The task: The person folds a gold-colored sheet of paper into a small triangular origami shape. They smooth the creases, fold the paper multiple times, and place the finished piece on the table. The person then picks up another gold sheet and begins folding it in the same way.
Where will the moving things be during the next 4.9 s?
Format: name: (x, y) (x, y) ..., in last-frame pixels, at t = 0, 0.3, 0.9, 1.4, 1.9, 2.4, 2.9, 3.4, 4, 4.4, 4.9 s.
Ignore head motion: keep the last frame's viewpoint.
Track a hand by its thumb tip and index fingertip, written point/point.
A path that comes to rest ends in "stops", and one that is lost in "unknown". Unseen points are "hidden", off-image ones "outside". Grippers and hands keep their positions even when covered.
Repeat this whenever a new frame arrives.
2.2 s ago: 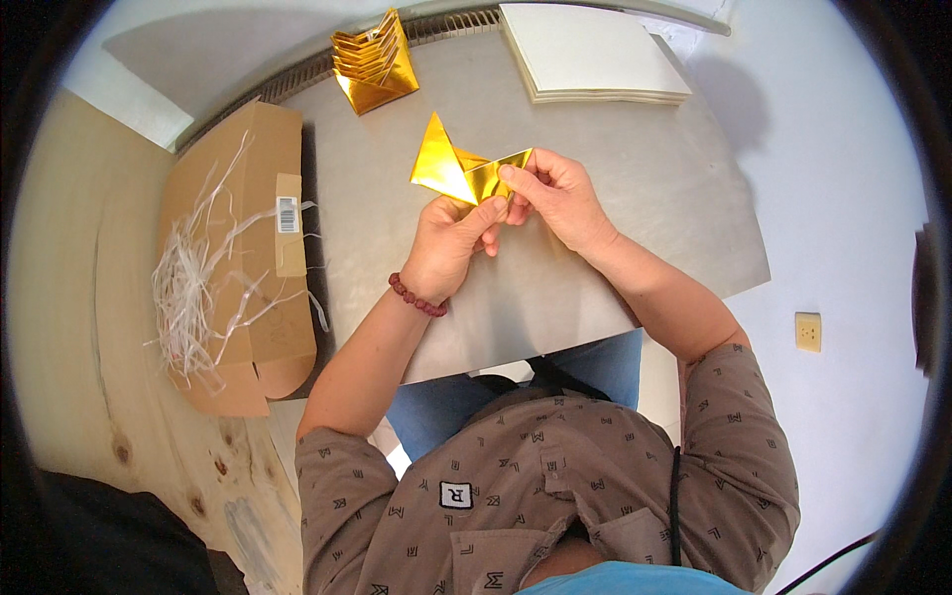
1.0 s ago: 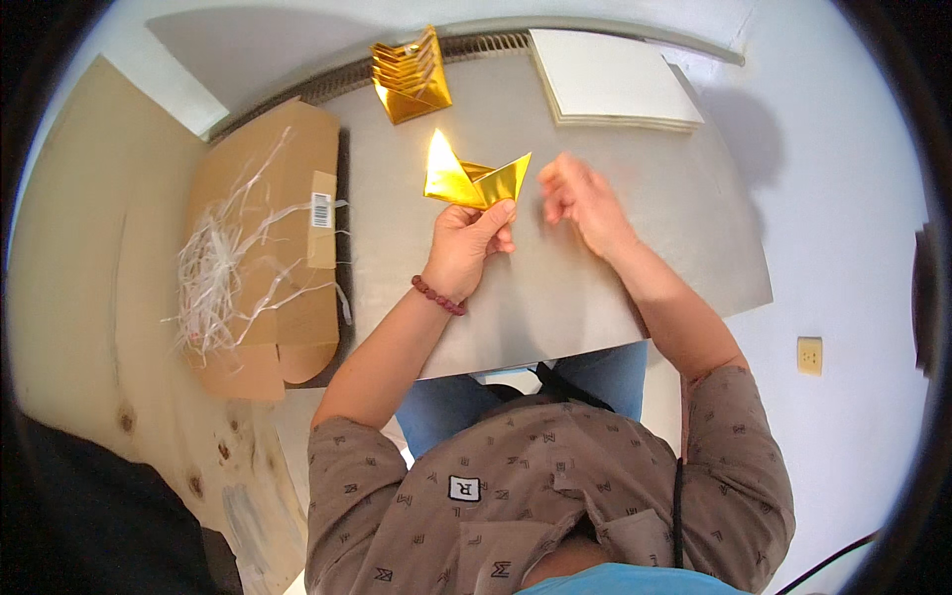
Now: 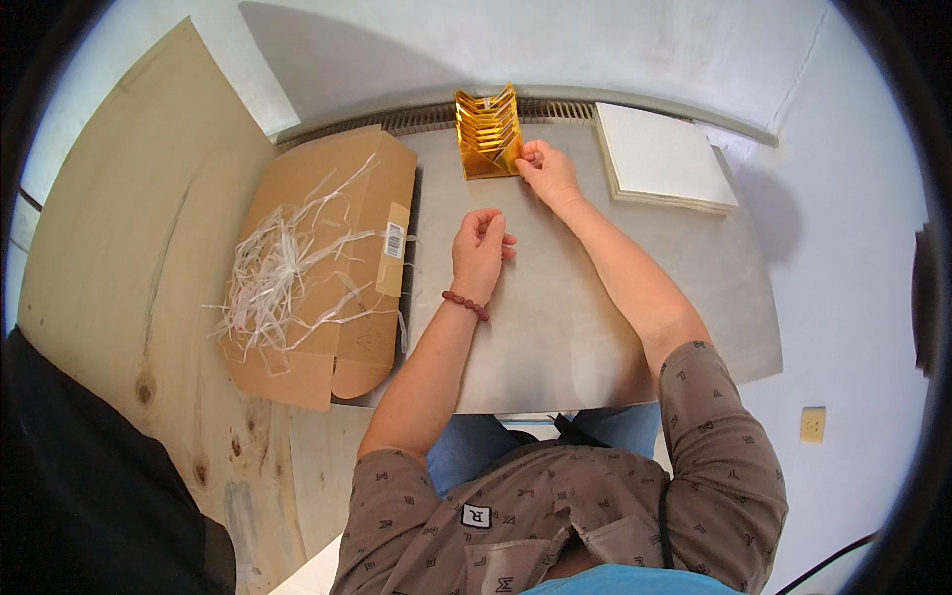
gold foil sheet with white back: (663, 155) (663, 155) (663, 155) (663, 156) (666, 161) (605, 295) (605, 309) (638, 301) (606, 330) (630, 346) (669, 394)
left hand: (500, 216)/(500, 213) (503, 219)/(502, 215) (511, 225)/(510, 220) (514, 226)/(514, 222) (518, 220)/(521, 222) (559, 263)/(567, 245) (562, 283)/(585, 266) (564, 316)/(586, 266) (506, 299)/(499, 305) (519, 338)/(484, 290) (651, 328)/(644, 312)
right hand: (516, 162)/(522, 153) (564, 190)/(562, 173) (671, 197)/(665, 177) (679, 179)/(676, 174) (679, 188)/(678, 181) (612, 341)/(613, 334) (626, 286)/(624, 279) (654, 262)/(653, 258) (668, 327)/(655, 274) (688, 305)/(684, 269) (718, 335)/(729, 270)

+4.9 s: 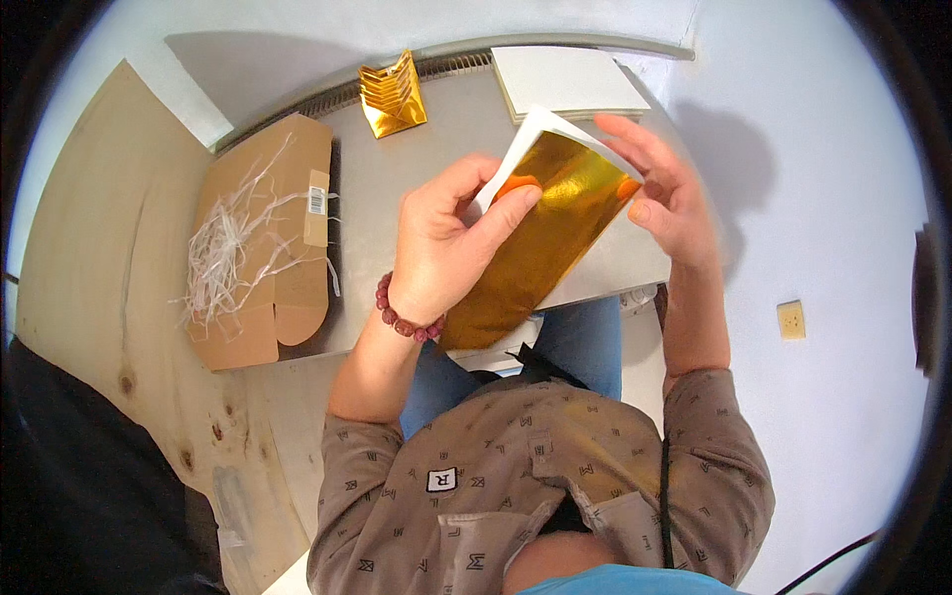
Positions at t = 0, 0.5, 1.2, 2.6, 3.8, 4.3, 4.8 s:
gold foil sheet with white back: (533, 231) (529, 270) (510, 258) (473, 229) (518, 300) stops
left hand: (532, 200)/(524, 189) (510, 212)/(502, 208) (482, 197)/(469, 215) (370, 173)/(384, 183) (501, 245)/(491, 244) (478, 233)/(475, 213) (480, 231)/(475, 216)
right hand: (610, 194)/(598, 128) (578, 214)/(577, 190) (538, 243)/(524, 204) (542, 264)/(558, 211) (572, 227)/(558, 202) (566, 225)/(571, 211) (567, 225)/(573, 209)

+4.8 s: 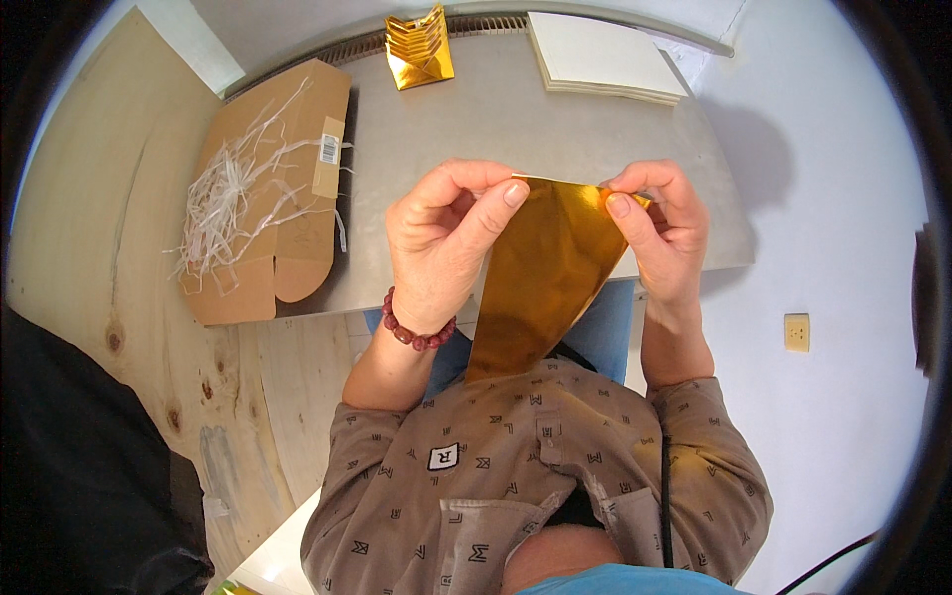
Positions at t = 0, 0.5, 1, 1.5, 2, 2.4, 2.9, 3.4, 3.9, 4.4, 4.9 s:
gold foil sheet with white back: (546, 271) (545, 268) (544, 264) (531, 253) (538, 246) (544, 254) (544, 252) (555, 243) (547, 249) (545, 270) (546, 271)
left hand: (516, 195)/(513, 178) (515, 191)/(512, 174) (508, 186)/(508, 171) (463, 167)/(463, 158) (462, 172)/(458, 162) (465, 174)/(461, 164) (474, 169)/(472, 161) (501, 171)/(496, 167) (503, 169)/(496, 164) (539, 197)/(532, 182) (535, 201)/(533, 185)
right hand: (606, 201)/(615, 185) (605, 198)/(615, 182) (602, 199)/(609, 182) (581, 191)/(587, 183) (597, 167)/(599, 174) (608, 175)/(609, 180) (615, 166)/(609, 168) (614, 148)/(605, 153) (623, 160)/(626, 141) (561, 194)/(574, 186) (568, 191)/(571, 185)

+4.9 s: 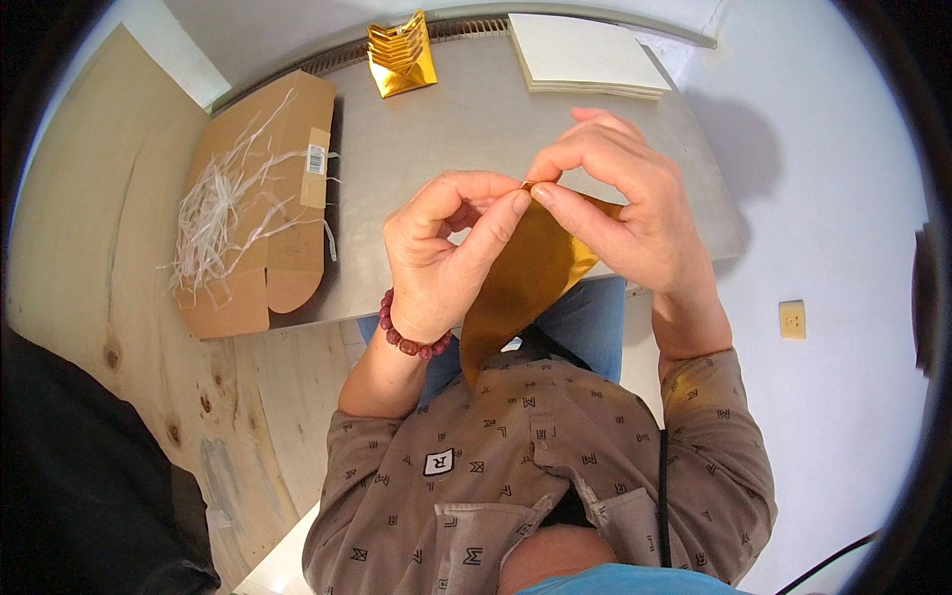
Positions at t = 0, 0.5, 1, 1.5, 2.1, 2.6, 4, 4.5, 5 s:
gold foil sheet with white back: (531, 271) (533, 271) (528, 271) (536, 236) (531, 224) (533, 219) (532, 201) stops
left hand: (517, 202)/(514, 186) (524, 202)/(521, 189) (525, 197)/(524, 186) (497, 227)/(496, 213) (480, 219)/(479, 211) (492, 217)/(487, 210) (406, 207)/(387, 187) (397, 213)/(382, 195) (387, 209)/(376, 197)
right hand: (549, 190)/(551, 184) (553, 187)/(557, 185) (552, 186)/(554, 181) (581, 154)/(583, 149) (585, 142)/(582, 139) (587, 141)/(584, 137) (696, 120)/(689, 110) (697, 121)/(688, 116) (695, 125)/(686, 119)

